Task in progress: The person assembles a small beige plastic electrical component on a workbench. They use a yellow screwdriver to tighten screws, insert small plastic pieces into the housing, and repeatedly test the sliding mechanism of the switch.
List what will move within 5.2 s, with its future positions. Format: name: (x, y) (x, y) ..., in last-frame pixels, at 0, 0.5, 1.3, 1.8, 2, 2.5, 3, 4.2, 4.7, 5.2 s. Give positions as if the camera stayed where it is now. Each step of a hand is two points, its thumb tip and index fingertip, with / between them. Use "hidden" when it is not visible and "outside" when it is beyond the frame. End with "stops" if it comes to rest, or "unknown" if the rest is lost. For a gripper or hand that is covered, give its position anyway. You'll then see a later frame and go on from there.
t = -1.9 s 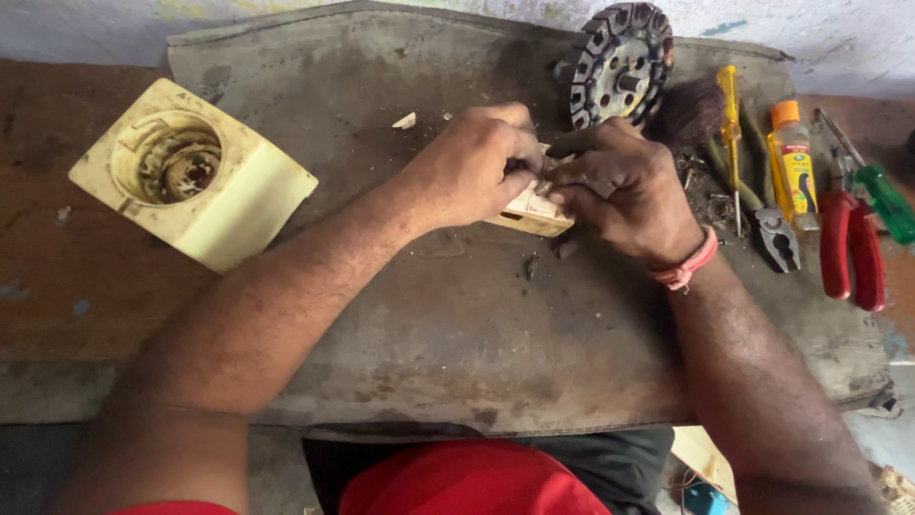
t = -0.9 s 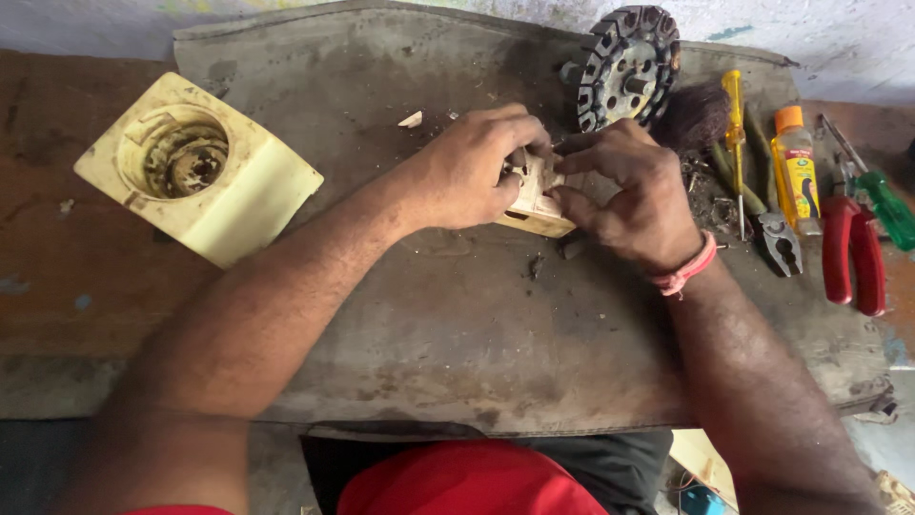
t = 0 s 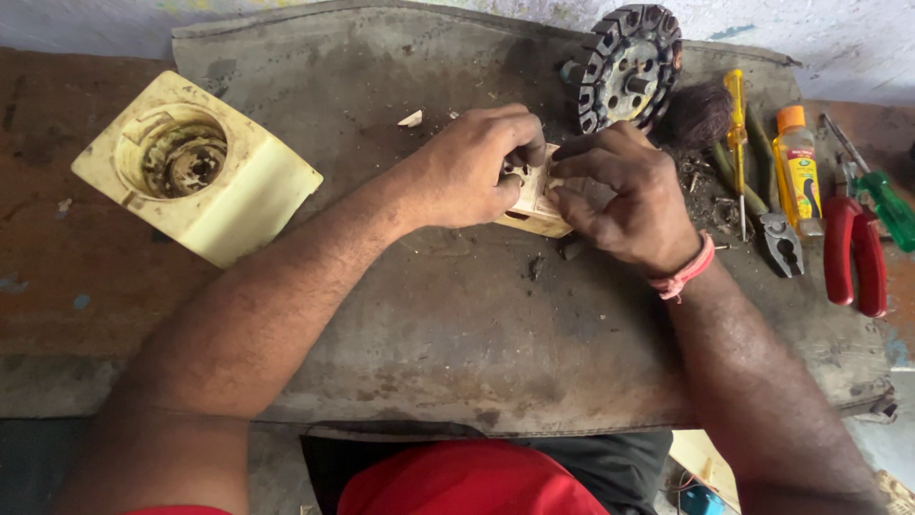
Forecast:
small beige switch rocker: (520, 169) (550, 175) (551, 173) (553, 171) (553, 172) (550, 155) (547, 141) stops
left hand: (513, 181)/(530, 162) (537, 197)/(555, 152) (547, 205)/(554, 155) (544, 198)/(557, 157) (547, 200)/(551, 161) (547, 174)/(551, 152) (542, 156)/(544, 131) (540, 158)/(542, 129) (544, 158)/(546, 128) (547, 157)/(547, 128)
right hand: (559, 198)/(560, 171) (563, 194)/(574, 170) (567, 175)/(597, 161) (584, 164)/(594, 151) (597, 160)/(597, 148) (596, 147)/(610, 140) (598, 159)/(588, 135) (591, 158)/(584, 138) (599, 151)/(588, 131) (595, 150)/(589, 135)

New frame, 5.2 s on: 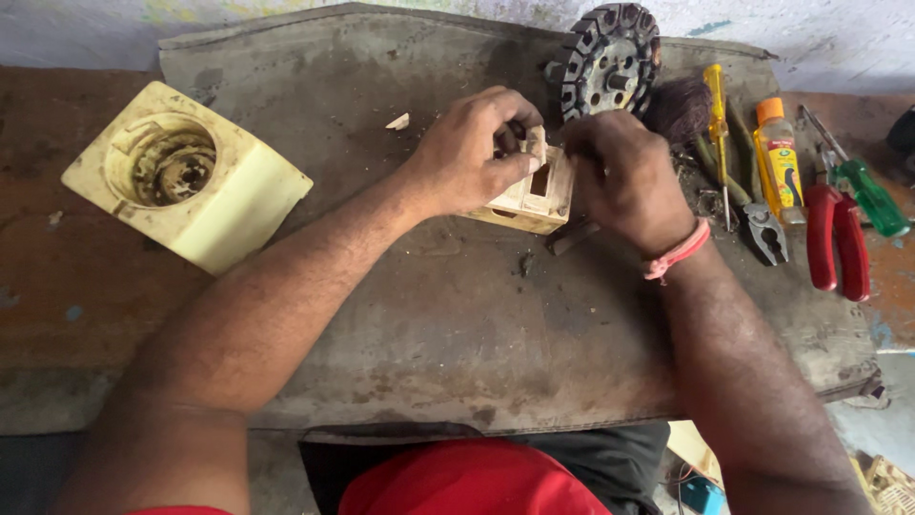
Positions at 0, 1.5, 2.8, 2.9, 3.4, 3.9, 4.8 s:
small beige switch rocker: (536, 143) (448, 128) hidden hidden hidden hidden hidden
yellow plastic switch back box: (512, 215) (512, 215) (520, 223) (520, 223) (524, 221) (524, 217) (538, 217)
left hand: (534, 162)/(533, 133) (426, 136)/(445, 106) (494, 227)/(521, 142) (493, 229)/(519, 138) (504, 229)/(530, 152) (511, 222)/(531, 155) (527, 214)/(547, 147)
right hand: (579, 154)/(573, 140) (568, 152)/(583, 148) (564, 230)/(574, 214) (561, 224)/(565, 215) (572, 222)/(563, 207) (560, 215)/(566, 192) (579, 204)/(593, 190)

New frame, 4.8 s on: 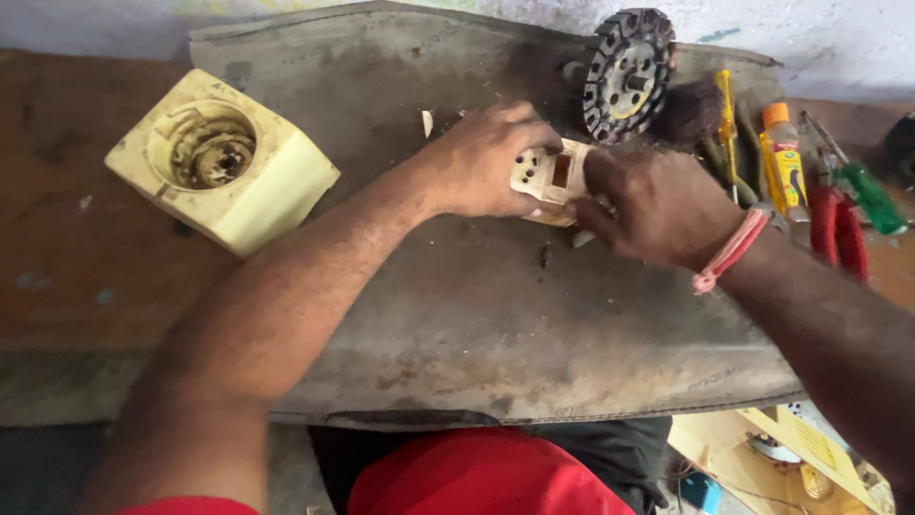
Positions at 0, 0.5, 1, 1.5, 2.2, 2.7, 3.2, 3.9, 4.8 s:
beige switch and socket faceplate: (546, 170) (551, 168) (560, 86) (481, 23) (504, 84) (521, 115) (511, 120) stops
small beige switch rocker: hidden hidden hidden hidden (605, 40) (537, 94) (522, 106) (516, 112) (514, 115)
yellow plastic switch back box: (549, 213) (553, 210) (512, 213) stops
left hand: (529, 214)/(550, 148) (535, 215)/(553, 143) (555, 140)/(558, 74) outside (466, 58)/(520, 75) (490, 94)/(525, 82) (505, 112)/(525, 103) (506, 111)/(511, 113) (505, 105)/(506, 94)
right hand: (582, 203)/(596, 191) (580, 195)/(599, 180) (633, 161)/(636, 164) (465, 130)/(487, 96) (618, 57)/(622, 32) (543, 107)/(559, 90) (520, 121)/(546, 105) (527, 119)/(534, 90) (534, 128)/(536, 101)

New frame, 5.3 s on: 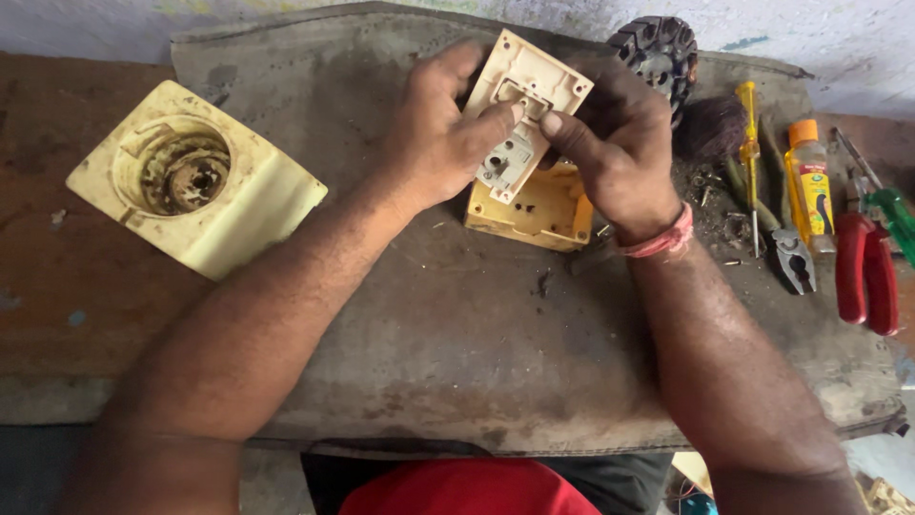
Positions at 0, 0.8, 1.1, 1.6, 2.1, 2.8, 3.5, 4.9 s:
left hand: (513, 108)/(515, 84) (509, 105)/(516, 80) (499, 99)/(508, 78) (510, 95)/(521, 67) (498, 82)/(516, 71) (501, 93)/(518, 60) (496, 94)/(516, 53) (483, 83)/(565, 98)
right hand: (545, 119)/(550, 67) (549, 110)/(553, 72) (545, 117)/(554, 73) (554, 103)/(562, 62) (559, 102)/(573, 63) (554, 103)/(568, 72) (553, 108)/(567, 74) (561, 104)/(613, 76)

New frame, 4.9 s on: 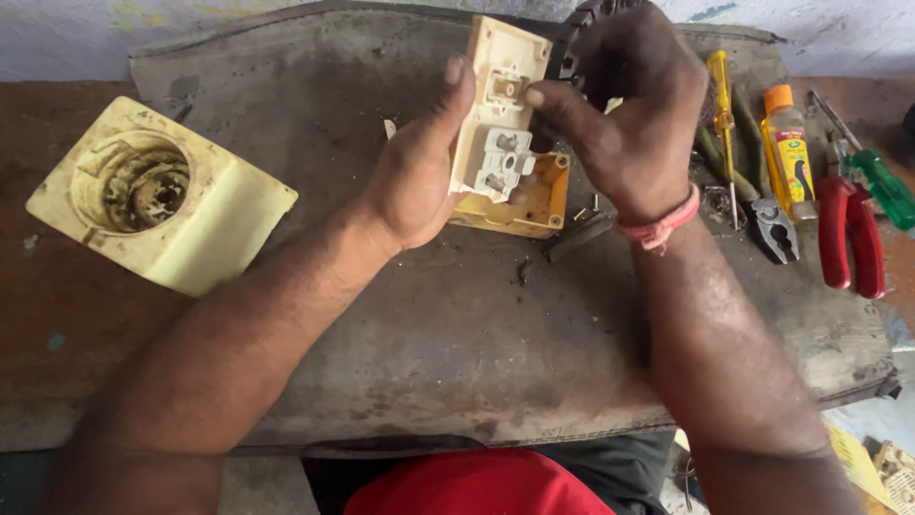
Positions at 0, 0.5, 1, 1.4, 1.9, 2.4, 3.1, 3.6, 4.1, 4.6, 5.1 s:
beige switch and socket faceplate: (499, 109) (506, 87) (507, 98) (523, 83) (527, 85) (528, 90) (521, 94) (525, 102) (509, 107) (442, 67) (463, 77)
small beige switch rocker: (508, 89) (512, 81) (520, 96) (537, 80) (546, 76) (543, 83) (534, 90) (530, 98) (498, 147) (468, 195) (495, 173)
left hand: (447, 71)/(537, 81) (549, 168)/(488, 41) (536, 145)/(512, 70) (537, 140)/(521, 52) (547, 176)/(549, 100) (543, 170)/(529, 71) (540, 142)/(514, 62) (546, 174)/(514, 74) (518, 164)/(498, 119) (435, 55)/(447, 13) (440, 59)/(476, 36)
right hand: (534, 87)/(585, 54) (630, 43)/(533, 65) (574, 89)/(537, 81) (599, 84)/(547, 60) (612, 79)/(552, 61) (609, 76)/(547, 59) (598, 82)/(542, 60) (592, 90)/(543, 74) (616, 29)/(576, 60) (493, 176)/(487, 164) (481, 198)/(468, 194)

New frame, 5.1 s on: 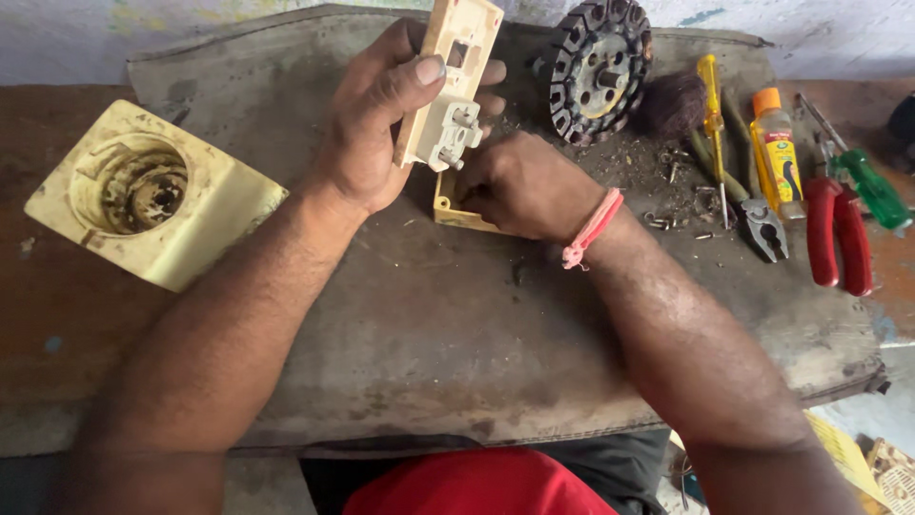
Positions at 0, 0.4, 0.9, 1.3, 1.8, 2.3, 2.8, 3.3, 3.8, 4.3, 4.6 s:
beige switch and socket faceplate: (449, 86) (448, 86) (471, 118) (475, 121) (472, 117) (484, 108) (485, 120) (489, 127) (488, 114) (479, 99) (508, 123)
small beige switch rocker: (483, 178) (507, 158) (497, 99) (493, 108) (490, 98) (489, 104) (488, 113) (492, 117) (502, 104) hidden hidden
left hand: (425, 68)/(461, 45) (420, 65)/(456, 56) (456, 92)/(484, 90) (468, 97)/(497, 67) (452, 86)/(504, 71) (470, 99)/(483, 97) (470, 110)/(476, 113) (479, 115)/(480, 109) (448, 76)/(497, 92) (470, 96)/(492, 55) (531, 168)/(493, 72)
right hand: (471, 203)/(459, 200) (515, 163)/(518, 157) (496, 122)/(512, 97) (489, 121)/(516, 101) (495, 107)/(516, 103) (489, 119)/(511, 62) (489, 123)/(514, 63) (507, 125)/(515, 87) (520, 110)/(521, 66) (571, 46)/(576, 23) (594, 39)/(583, 26)

